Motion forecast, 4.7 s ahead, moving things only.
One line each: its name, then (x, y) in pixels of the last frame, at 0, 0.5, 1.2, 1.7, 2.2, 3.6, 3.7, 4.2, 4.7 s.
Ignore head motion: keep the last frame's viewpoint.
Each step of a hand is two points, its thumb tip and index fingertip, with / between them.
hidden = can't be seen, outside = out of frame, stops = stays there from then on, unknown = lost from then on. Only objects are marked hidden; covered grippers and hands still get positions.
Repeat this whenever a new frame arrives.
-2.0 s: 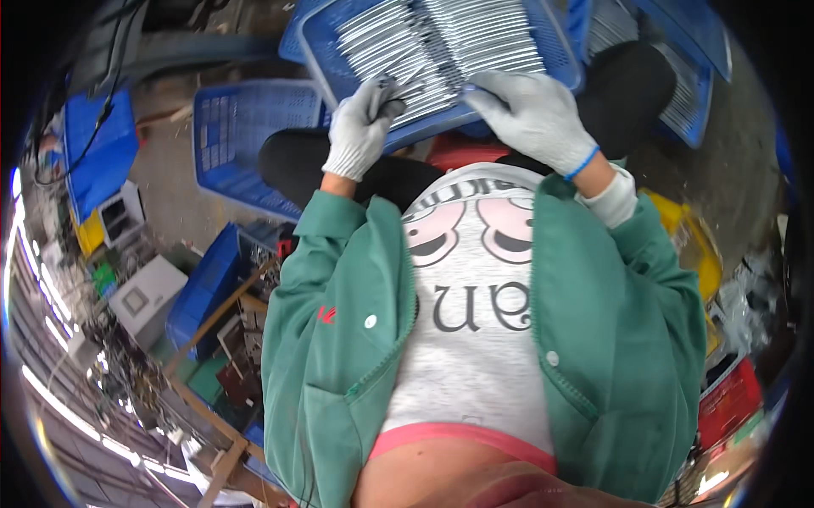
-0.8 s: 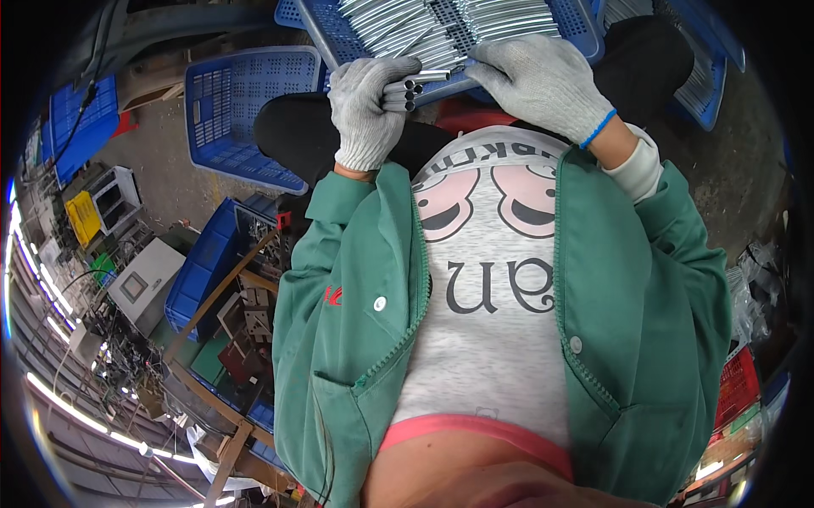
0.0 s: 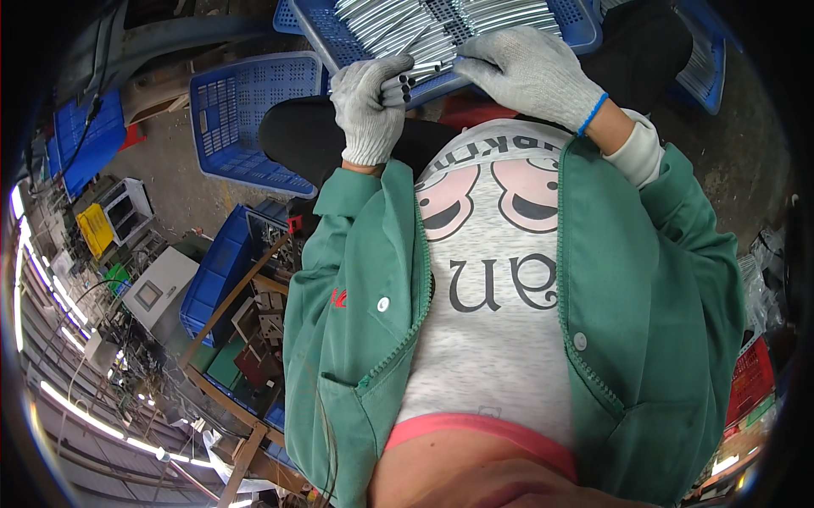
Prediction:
bunch of silver metal tubes: (398, 86) (407, 59) (407, 71) (406, 77) (406, 78) hidden hidden hidden (339, 24)
blue-handled deburring tool: (459, 60) (477, 52) (471, 57) (469, 59) (467, 60) hidden hidden hidden hidden
left hand: (404, 80)/(410, 63) (404, 71)/(403, 58) (411, 78)/(419, 65) (412, 82)/(417, 61) (407, 85)/(416, 62) (397, 57)/(397, 65) (398, 43)/(398, 51) (412, 5)/(418, 4) (356, 22)/(358, 14)
right hand: (461, 62)/(471, 56) (483, 60)/(491, 55) (476, 63)/(485, 52) (476, 64)/(492, 63) (475, 67)/(485, 63) outside outside (441, 26)/(444, 28) (457, 24)/(468, 35)

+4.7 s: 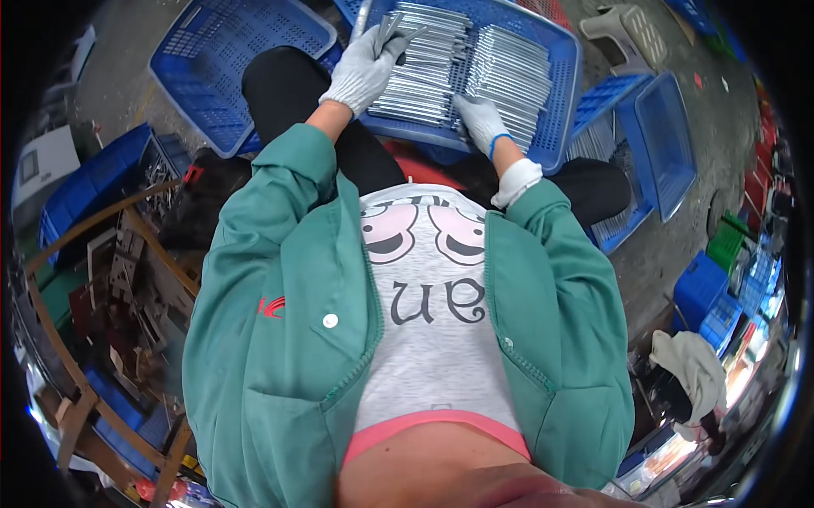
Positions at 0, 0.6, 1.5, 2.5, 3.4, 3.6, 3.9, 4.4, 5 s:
bunch of silver metal tubes: (388, 33) (385, 79) (394, 115) (392, 110) (406, 108) (408, 114) (408, 119) stops
blue-handled deburring tool: hidden (456, 88) (449, 128) (452, 118) (467, 124) (465, 125) stops
left hand: (402, 43)/(406, 37) (396, 86)/(393, 77) (396, 116)/(409, 102) (394, 110)/(411, 98) (417, 113)/(424, 107) (419, 117)/(427, 110) (414, 121)/(429, 111) (407, 117)/(432, 108) (413, 114)/(433, 105)
right hand: (455, 96)/(454, 109) (463, 88)/(455, 96) (453, 130)/(457, 130) (453, 124)/(452, 127) (474, 130)/(477, 124) (469, 131)/(475, 122) (465, 132)/(472, 126) (463, 133)/(469, 130) (460, 130)/(463, 130)

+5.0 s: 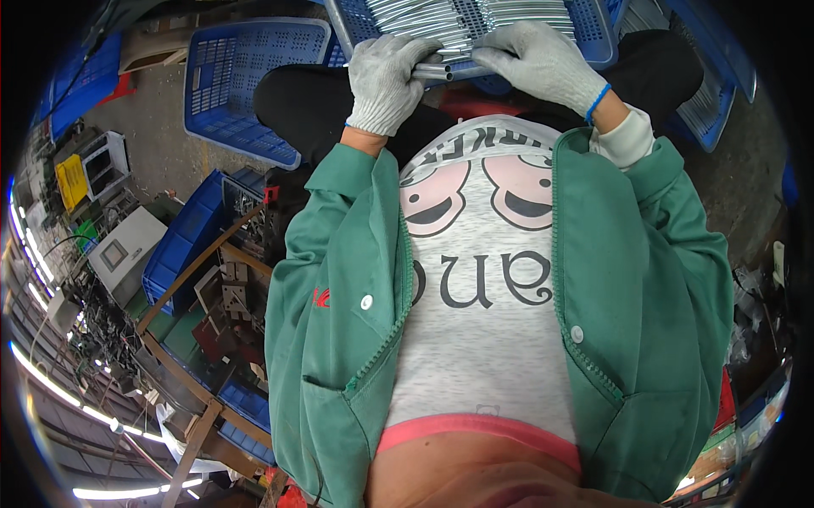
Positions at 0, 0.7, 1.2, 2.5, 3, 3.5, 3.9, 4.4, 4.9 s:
bunch of silver metal tubes: (427, 71) (434, 48) (434, 45) (424, 49) (426, 51) (427, 57) stops
blue-handled deburring tool: (477, 51) (490, 43) (487, 46) (478, 49) (492, 44) (482, 53) stops
left hand: (425, 61)/(439, 43) (433, 56)/(434, 46) (438, 56)/(433, 45) (433, 50)/(432, 40) (432, 51)/(428, 43) (441, 61)/(444, 54) stops
right hand: (476, 56)/(486, 54) (490, 47)/(501, 39) (487, 54)/(496, 47) (477, 56)/(485, 50) (492, 48)/(504, 39) (483, 58)/(486, 42) (483, 61)/(495, 53) (479, 58)/(490, 52) (476, 61)/(487, 53)

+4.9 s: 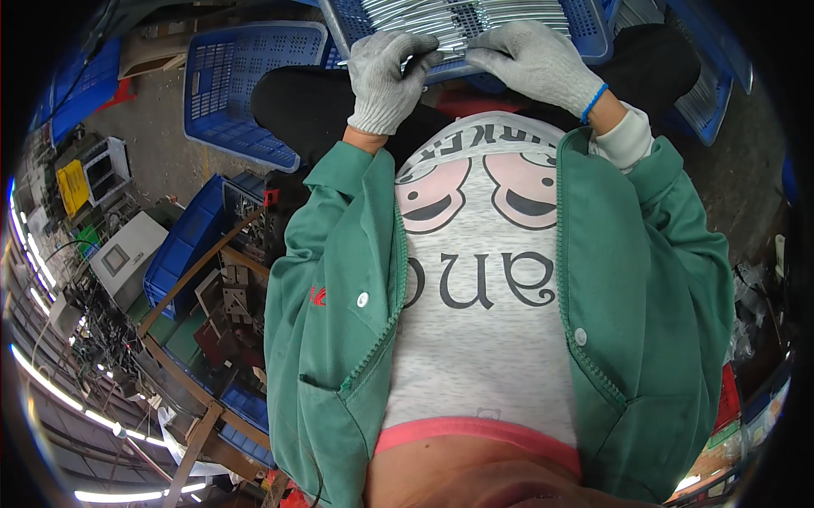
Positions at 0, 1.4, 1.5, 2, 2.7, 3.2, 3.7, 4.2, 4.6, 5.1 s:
blue-handled deburring tool: (471, 50) outside outside hidden hidden hidden hidden hidden outside outside
left hand: (437, 56)/(436, 45) (422, 22)/(425, 11) (448, 15)/(454, 4) (675, 96)/outside (674, 63)/(701, 71) unknown
right hand: (469, 58)/(480, 51) outside unknown

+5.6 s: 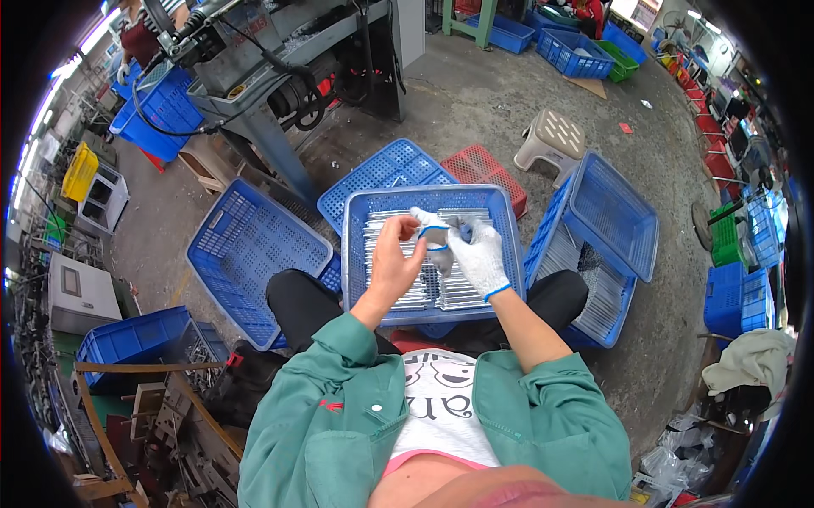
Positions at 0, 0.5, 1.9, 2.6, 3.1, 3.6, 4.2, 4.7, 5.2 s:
blue-handled deburring tool: (466, 232) (439, 255) (433, 295) (494, 329) (496, 323) (488, 332) (449, 282) (441, 282) (442, 278)
bunch of silver metal tubes: hidden hidden hidden hidden (484, 291) (437, 258) (399, 328) (388, 327) (381, 327)
grey knit work glove: (435, 237) (457, 237) hidden hidden hidden hidden hidden hidden hidden
left hand: (420, 231)/(420, 229) (432, 252)/(437, 247) (418, 219)/(432, 226) (466, 298)/(474, 256) (477, 292)/(477, 283) (440, 237)/(445, 239) (393, 312)/(406, 307) (380, 310)/(396, 307) (371, 312)/(388, 304)
right hand: (448, 236)/(452, 226) (429, 253)/(428, 243) (420, 297)/(418, 284) (478, 326)/(472, 324) (481, 318)/(475, 315) (477, 300)/(473, 299) (435, 263)/(435, 259) (426, 263)/(428, 262) (426, 254)/(429, 256)

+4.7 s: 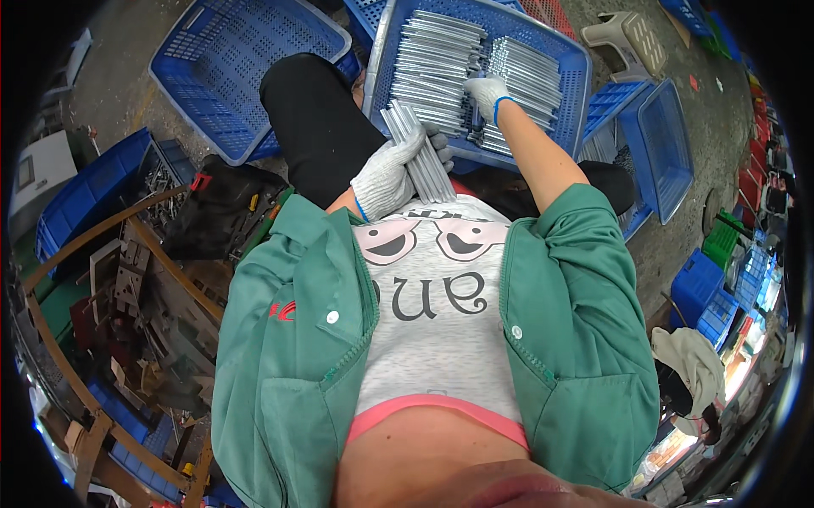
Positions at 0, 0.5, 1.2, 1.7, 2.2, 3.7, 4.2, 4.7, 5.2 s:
blue-handled deburring tool: (476, 112) (479, 108) (489, 99) (470, 82) (454, 86) (468, 92) (474, 125) (468, 137) (452, 151)
bunch of silver metal tubes: (418, 152) (408, 150) (389, 101) (381, 116) (391, 116) (400, 96) (403, 113) (393, 124) (398, 148)
left hand: (416, 129)/(432, 129) (401, 129)/(424, 122) (412, 88)/(420, 80) (401, 92)/(413, 94) (410, 94)/(420, 97) (421, 103)/(423, 99) (398, 117)/(417, 101) (391, 122)/(411, 106) (400, 139)/(423, 128)
right hand: (464, 86)/(466, 85) (469, 77)/(470, 79) (471, 99)/(476, 100) (454, 88)/(462, 92) (446, 95)/(455, 92) (458, 95)/(462, 92) (482, 133)/(468, 117) (477, 145)/(463, 124) (466, 157)/(454, 143)

